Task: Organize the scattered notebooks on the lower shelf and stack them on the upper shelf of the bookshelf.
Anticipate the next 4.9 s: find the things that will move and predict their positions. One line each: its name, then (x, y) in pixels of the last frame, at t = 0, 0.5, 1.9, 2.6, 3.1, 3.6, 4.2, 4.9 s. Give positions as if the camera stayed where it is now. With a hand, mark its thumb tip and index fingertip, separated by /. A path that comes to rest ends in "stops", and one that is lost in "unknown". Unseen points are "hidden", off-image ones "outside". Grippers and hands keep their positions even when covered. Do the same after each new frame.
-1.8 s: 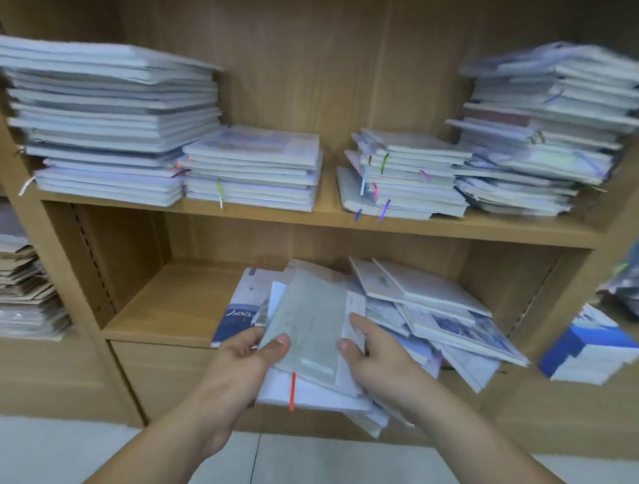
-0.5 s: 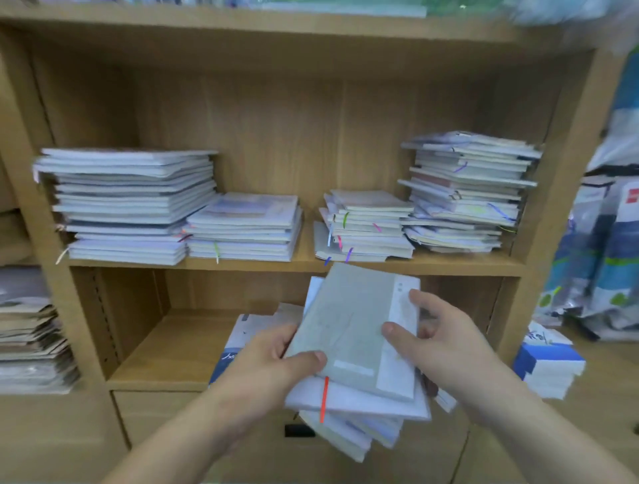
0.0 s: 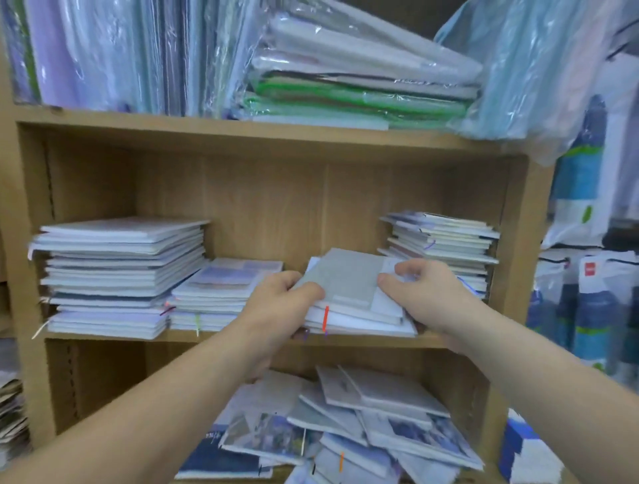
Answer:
gray-green and white notebooks with red ribbon: (351, 287) (350, 270) (357, 272) stops
pink-spined and dotted notebooks: (389, 391) (389, 391) (362, 401) (352, 418) (365, 436) (372, 453) (250, 355) (234, 279)
left hand: (319, 292)/(322, 300) (363, 281)/(331, 280) (335, 423)/(329, 407) (310, 422)/(299, 403) (309, 401)/(311, 412) (328, 466)/(344, 440) (136, 397)/(172, 381) (202, 306)/(188, 283)
right hand: (378, 271)/(390, 266) (365, 277)/(371, 270) (351, 396)/(359, 383) (352, 415)/(358, 408) (359, 482)/(349, 451) (404, 461)/(415, 436) (296, 340)/(310, 305) (218, 312)/(238, 284)

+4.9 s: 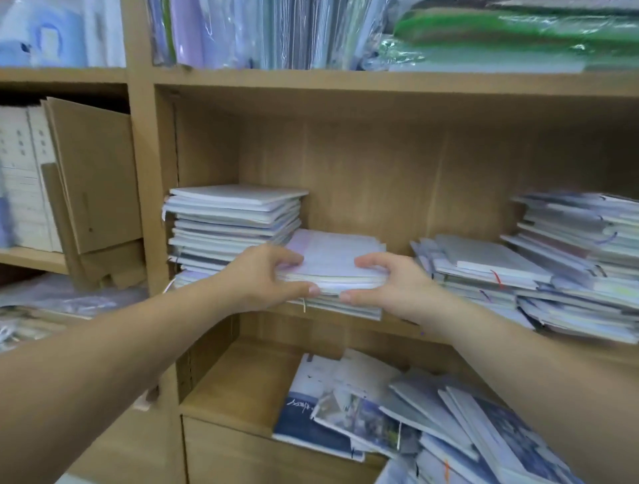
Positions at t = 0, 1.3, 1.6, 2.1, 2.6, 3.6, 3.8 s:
blue butterfly notebook bundle: (509, 444) (535, 448) (524, 452) (506, 442) (482, 429) (379, 432) (370, 435)
green plaid Dream Land notebook: hidden hidden hidden hidden (407, 444) (455, 417) (433, 426)
left hand: (320, 287)/(299, 258) (496, 412)/(472, 401) (477, 427)/(464, 408) (460, 401)/(435, 403) (445, 419)/(398, 405) (363, 440)/(348, 418) (350, 443)/(344, 424)
right hand: (338, 295)/(353, 266) (557, 466)/(568, 469) (542, 470)/(558, 470) (512, 454)/(523, 453) (499, 447)/(506, 425) (442, 427)/(452, 424) (410, 442)/(417, 449)

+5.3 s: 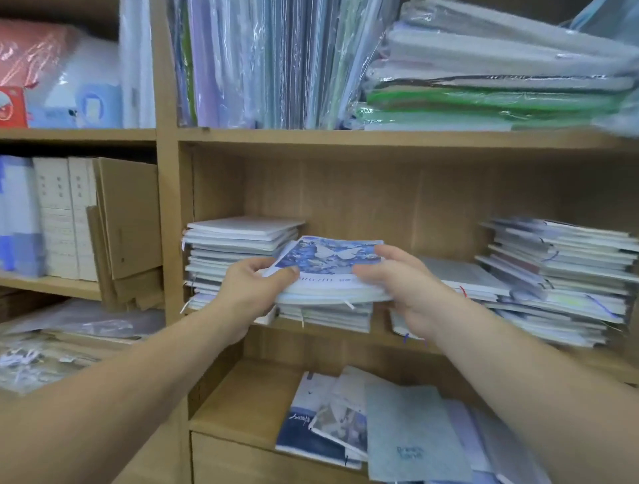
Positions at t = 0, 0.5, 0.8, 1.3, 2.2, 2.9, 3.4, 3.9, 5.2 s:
green plaid Dream Land notebook: (414, 431) (414, 431) (414, 431) (409, 427) (362, 409) (317, 408) (287, 410) (281, 418) (295, 407)
navy and white diary notebook: (310, 419) (310, 419) (310, 419) (310, 419) (310, 419) (310, 419) (315, 477) (306, 476) (308, 444)
blue landscape-cover notebook: hidden hidden hidden hidden hidden (373, 403) (356, 410) stops
left hand: (297, 265)/(280, 261) (321, 288)/(295, 265) (295, 278)/(285, 263) (371, 453)/(368, 460) (339, 420)/(327, 422) (303, 425)/(292, 424) (257, 419)/(256, 420) (260, 436)/(256, 416) outside/(436, 481)
right hand: (349, 266)/(367, 247) (343, 287)/(360, 271) (347, 275)/(362, 261) (436, 451)/(450, 440) (369, 435)/(384, 427) (353, 423)/(368, 413) (345, 437)/(359, 425) (320, 470)/(332, 418) outside/(448, 462)

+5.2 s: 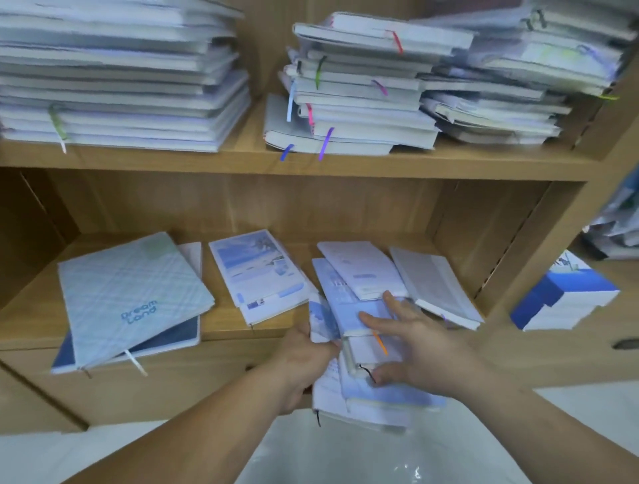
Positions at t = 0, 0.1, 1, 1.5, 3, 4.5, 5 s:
green plaid Dream Land notebook: (133, 296) (133, 296) (133, 296) (118, 299) outside outside hidden
blue landscape-cover notebook: (258, 271) (258, 271) (258, 271) (258, 271) (258, 271) (253, 273) (245, 255)
small white and blue notebook bundle: (384, 369) (385, 361) (390, 333) stops
left hand: (341, 341)/(342, 331) (338, 330)/(339, 320) (145, 292)/(133, 277) (101, 336)/(81, 326) unknown
right hand: (365, 380)/(355, 311) (370, 361)/(364, 303) (254, 339)/(261, 327) (169, 310)/(179, 292) unknown

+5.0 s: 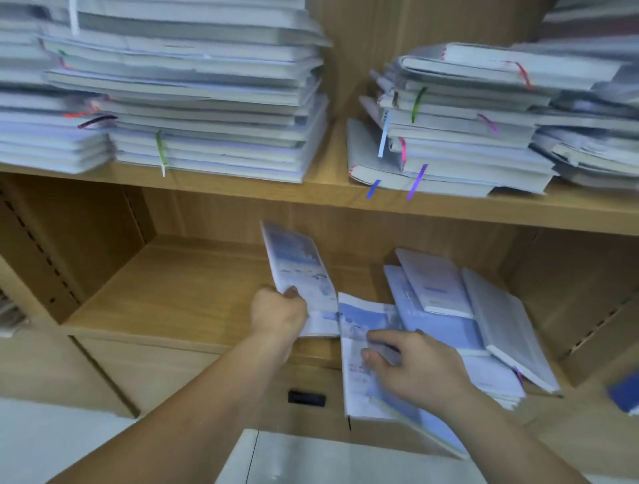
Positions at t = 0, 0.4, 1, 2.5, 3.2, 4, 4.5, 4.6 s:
blue landscape-cover notebook: (300, 274) (360, 333) (375, 329) (415, 308) (382, 293) (356, 292) (363, 284) (364, 284)
gray notebook with purple ribbon: (509, 327) (509, 327) (509, 327) (513, 319) (446, 296) (416, 317) (420, 325) (419, 323)
left hand: (290, 286)/(287, 295) (339, 349)/(334, 353) (383, 375)/(362, 358) (409, 339)/(404, 330) (400, 326)/(397, 319) (417, 306)/(382, 308) (410, 319)/(390, 300) (409, 311)/(386, 302)
right hand: (364, 346)/(365, 334) (443, 326)/(441, 344) (440, 355)/(457, 385) (499, 356)/(499, 342) (431, 336)/(419, 316) (423, 325)/(434, 296) (429, 297)/(457, 278) (422, 287)/(447, 268)

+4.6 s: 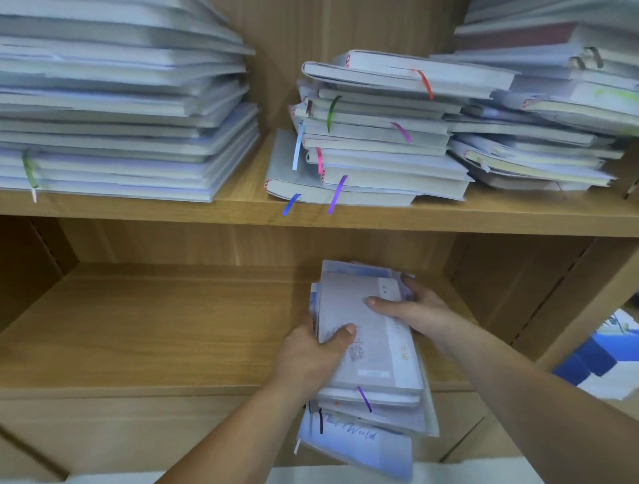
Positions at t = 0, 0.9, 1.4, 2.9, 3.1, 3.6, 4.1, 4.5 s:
blue landscape-cover notebook: (315, 297) (260, 296) (147, 313) hidden hidden hidden hidden hidden
gray notebook with purple ribbon: (367, 334) (309, 312) (176, 336) (178, 349) (178, 349) (178, 349) (164, 442) outside
small white and blue notebook bundle: (369, 429) (369, 429) (369, 429) (376, 376) (343, 347) (187, 319) (177, 347) (149, 397)
left hand: (354, 324)/(334, 315) (296, 317)/(287, 310) (182, 405)/(178, 329) (336, 377)/(341, 364) (293, 357)/(304, 343) (143, 339)/(141, 323) (138, 394)/(156, 363) (56, 480)/(86, 395)
right hand: (366, 297)/(393, 273) (338, 328)/(336, 318) (196, 304)/(227, 282) (386, 394)/(400, 400) (356, 361)/(379, 332) (206, 331)/(231, 300) (205, 359)/(225, 318) (203, 407)/(244, 330)

